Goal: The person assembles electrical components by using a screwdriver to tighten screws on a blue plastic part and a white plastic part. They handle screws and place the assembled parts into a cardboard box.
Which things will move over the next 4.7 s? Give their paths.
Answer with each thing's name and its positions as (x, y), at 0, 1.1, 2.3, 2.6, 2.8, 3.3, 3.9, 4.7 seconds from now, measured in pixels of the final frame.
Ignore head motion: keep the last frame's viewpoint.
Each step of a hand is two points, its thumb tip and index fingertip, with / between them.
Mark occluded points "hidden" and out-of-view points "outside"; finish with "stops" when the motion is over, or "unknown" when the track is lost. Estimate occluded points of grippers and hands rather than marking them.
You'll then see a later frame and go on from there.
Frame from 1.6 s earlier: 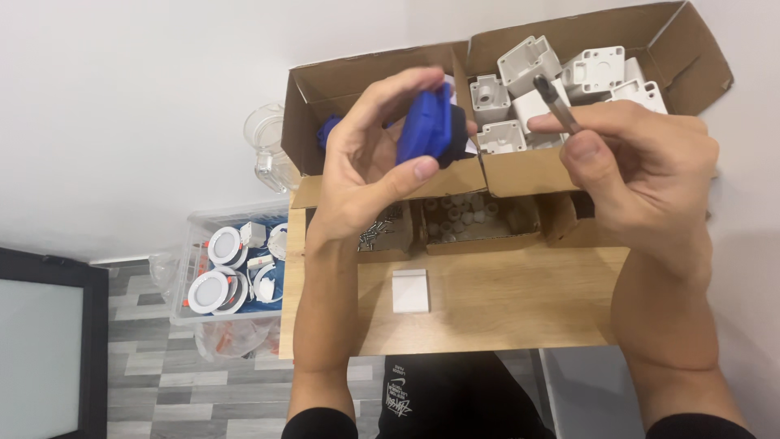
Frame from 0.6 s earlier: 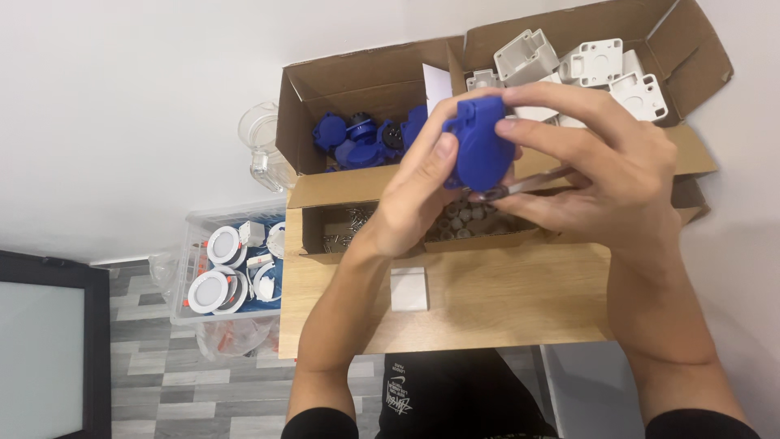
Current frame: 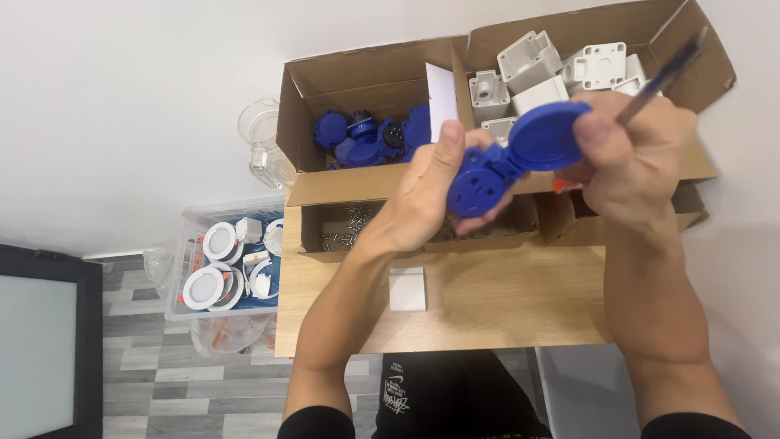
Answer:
blue socket with flip lid: (487, 178) (466, 157) (470, 150) (483, 152) (486, 155) (474, 154) (489, 147) (482, 148)
screwdriver with orange handle: (636, 105) (504, 229) (564, 201) (569, 194) (584, 203) (585, 194) (610, 162) (609, 158)
left hand: (453, 129)/(516, 186) (440, 156)/(493, 121) (486, 180)/(459, 87) (504, 190)/(474, 108) (509, 206)/(470, 102) (471, 176)/(477, 116) (492, 184)/(476, 110) (486, 175)/(467, 119)
right hand: (585, 110)/(552, 148) (456, 225)/(490, 162) (510, 164)/(516, 123) (513, 171)/(527, 114) (517, 174)/(534, 122) (512, 172)/(527, 133) (528, 156)/(540, 113) (554, 170)/(545, 101)

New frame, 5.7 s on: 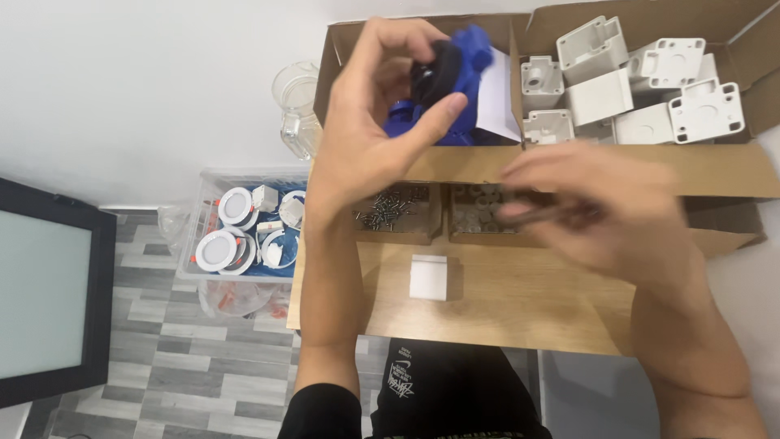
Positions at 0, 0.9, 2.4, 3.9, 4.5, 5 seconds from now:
blue socket with flip lid: (453, 76) (380, 99) hidden hidden hidden hidden
screwdriver with orange handle: (555, 212) (465, 270) (669, 145) (586, 98) (578, 104) (480, 355)
white plastic housing box: (428, 277) (424, 280) (541, 131) (551, 103) (544, 109) hidden
left hand: (461, 98)/(429, 64) (388, 89)/(380, 60) (530, 173)/(520, 82) (470, 160)/(478, 170) (274, 246)/(334, 239) (211, 163)/(208, 161)
right hand: (500, 214)/(508, 191) (433, 300)/(408, 254) (613, 170)/(606, 83) (564, 132)/(567, 77) (554, 138)/(573, 95) (504, 333)/(466, 340)

